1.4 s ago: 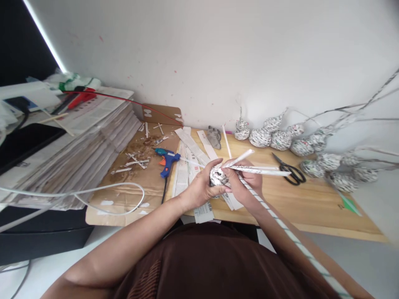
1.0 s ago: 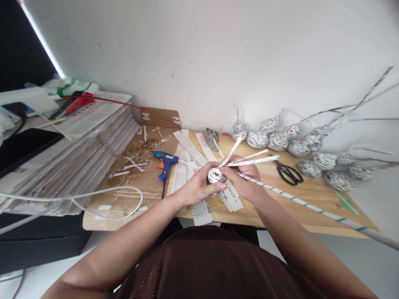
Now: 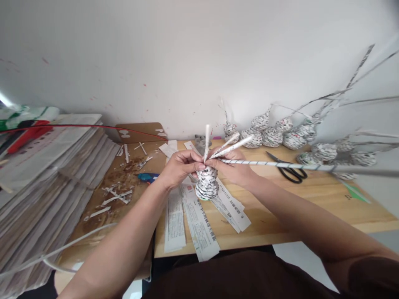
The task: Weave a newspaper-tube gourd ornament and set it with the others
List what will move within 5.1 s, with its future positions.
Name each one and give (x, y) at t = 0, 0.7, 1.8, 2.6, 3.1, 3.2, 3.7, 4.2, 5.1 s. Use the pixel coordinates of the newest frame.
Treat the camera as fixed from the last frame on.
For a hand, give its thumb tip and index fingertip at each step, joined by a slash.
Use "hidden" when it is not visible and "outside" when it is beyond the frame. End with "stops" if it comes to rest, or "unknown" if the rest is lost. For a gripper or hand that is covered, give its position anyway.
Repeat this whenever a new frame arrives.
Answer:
woven newspaper gourd ornament: (206, 183) (201, 182) (197, 181) (194, 181) (192, 181) (192, 181) (192, 180) (197, 178) (195, 179)
long striped paper tube: (302, 166) (289, 182) (259, 215) (246, 219) (234, 220) (238, 217) (238, 221) (259, 208) (242, 220)
left hand: (209, 167)/(201, 165) (208, 167)/(200, 163) (203, 159)/(195, 165) (202, 158)/(195, 165) (201, 157)/(193, 165) stops
right hand: (204, 161)/(207, 160) (207, 163)/(207, 163) (205, 169)/(201, 168) (200, 178)/(199, 171) (199, 178)/(197, 168) (199, 177)/(197, 168) (200, 176)/(197, 171) (206, 166)/(203, 162) (197, 180)/(198, 166)

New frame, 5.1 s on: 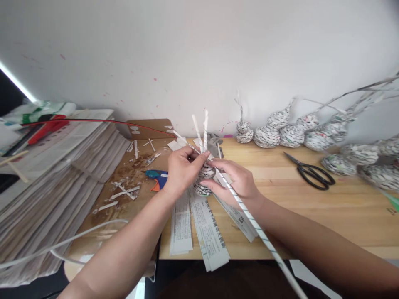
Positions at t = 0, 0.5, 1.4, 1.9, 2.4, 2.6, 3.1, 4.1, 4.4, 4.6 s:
woven newspaper gourd ornament: (204, 179) (205, 180) (210, 187) (212, 170) (212, 173) (213, 172) (218, 152) (213, 154) (215, 160) (215, 161)
long striped paper tube: (258, 229) (249, 234) (306, 235) (320, 189) (313, 193) (312, 201) (250, 213) (260, 211) (264, 213) (266, 214)
thin white paper tube: (219, 151) (220, 150) (232, 153) (238, 152) (245, 151) (242, 150) (251, 137) (286, 172) (290, 176) (281, 157)
left hand: (210, 153)/(202, 160) (210, 154)/(204, 160) (214, 158)/(208, 165) (209, 154)/(206, 155) (214, 161)/(210, 161) (213, 161)/(211, 161) (212, 159)/(212, 157) (210, 162)/(216, 165) (209, 163)/(215, 165) (207, 164)/(214, 166)
right hand: (206, 180)/(208, 164) (210, 175)/(208, 169) (217, 169)/(213, 168) (221, 161)/(218, 162) (221, 162)/(217, 164) (221, 163)/(215, 165) (229, 157)/(223, 155) (222, 168)/(218, 167) (227, 163)/(222, 162) (225, 161)/(224, 162)

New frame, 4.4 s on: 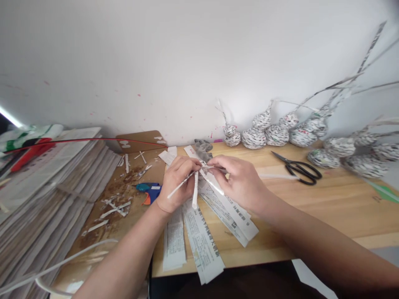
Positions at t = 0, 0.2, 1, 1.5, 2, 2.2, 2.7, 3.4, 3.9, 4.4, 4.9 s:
woven newspaper gourd ornament: (201, 167) (202, 169) (200, 174) (201, 175) (198, 173) (198, 173) (200, 176) (203, 180) stops
long striped paper tube: (243, 217) (245, 218) hidden hidden (261, 177) (259, 159) stops
thin white paper tube: (271, 176) (261, 158) (231, 155) (222, 147) (222, 141) (222, 139) (233, 140) (239, 140) (266, 165) stops
left hand: (196, 171)/(201, 173) (195, 172)/(201, 173) (200, 174)/(202, 173) (202, 173)/(201, 173) (195, 163)/(192, 165) (194, 162)/(190, 163) (199, 167)/(195, 169) (202, 174)/(200, 173) (201, 167)/(196, 168) (202, 168)/(197, 168) (203, 170)/(199, 170)
right hand: (213, 170)/(208, 169) (211, 167)/(210, 169) (211, 173)/(206, 177) (211, 173)/(212, 178) (217, 160)/(211, 161) (224, 156)/(219, 159) (212, 165)/(204, 161) (225, 153)/(223, 155) (209, 166)/(206, 166) (206, 170)/(208, 172) (211, 171)/(209, 174)

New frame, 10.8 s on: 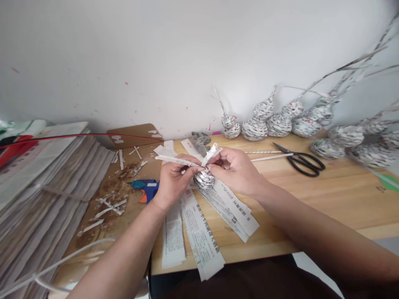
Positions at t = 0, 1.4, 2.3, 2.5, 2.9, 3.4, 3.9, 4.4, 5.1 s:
right hand: (207, 168)/(208, 166) (204, 172)/(205, 168) (202, 169)/(206, 165) (199, 168)/(207, 167) (200, 166)/(209, 163) (204, 165)/(207, 166) (205, 162)/(210, 163) (202, 165)/(207, 164) (199, 172)/(208, 167)

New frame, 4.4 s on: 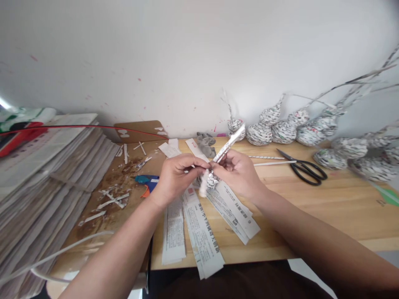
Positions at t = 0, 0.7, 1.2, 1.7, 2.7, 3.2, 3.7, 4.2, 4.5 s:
woven newspaper gourd ornament: (210, 177) (207, 179) (208, 177) (210, 175) (215, 179) (201, 185) (191, 188) (188, 194) (188, 195)
left hand: (207, 169)/(209, 167) (214, 174)/(203, 168) (213, 171)/(203, 169) (209, 170)/(207, 169) (216, 171)/(204, 171) (199, 167)/(195, 168) (192, 172)/(182, 177) stops
right hand: (209, 164)/(213, 164) (206, 171)/(214, 167) (210, 170)/(211, 165) (206, 171)/(215, 163) (211, 166)/(213, 161) (205, 177)/(200, 171) (197, 190)/(193, 182) stops

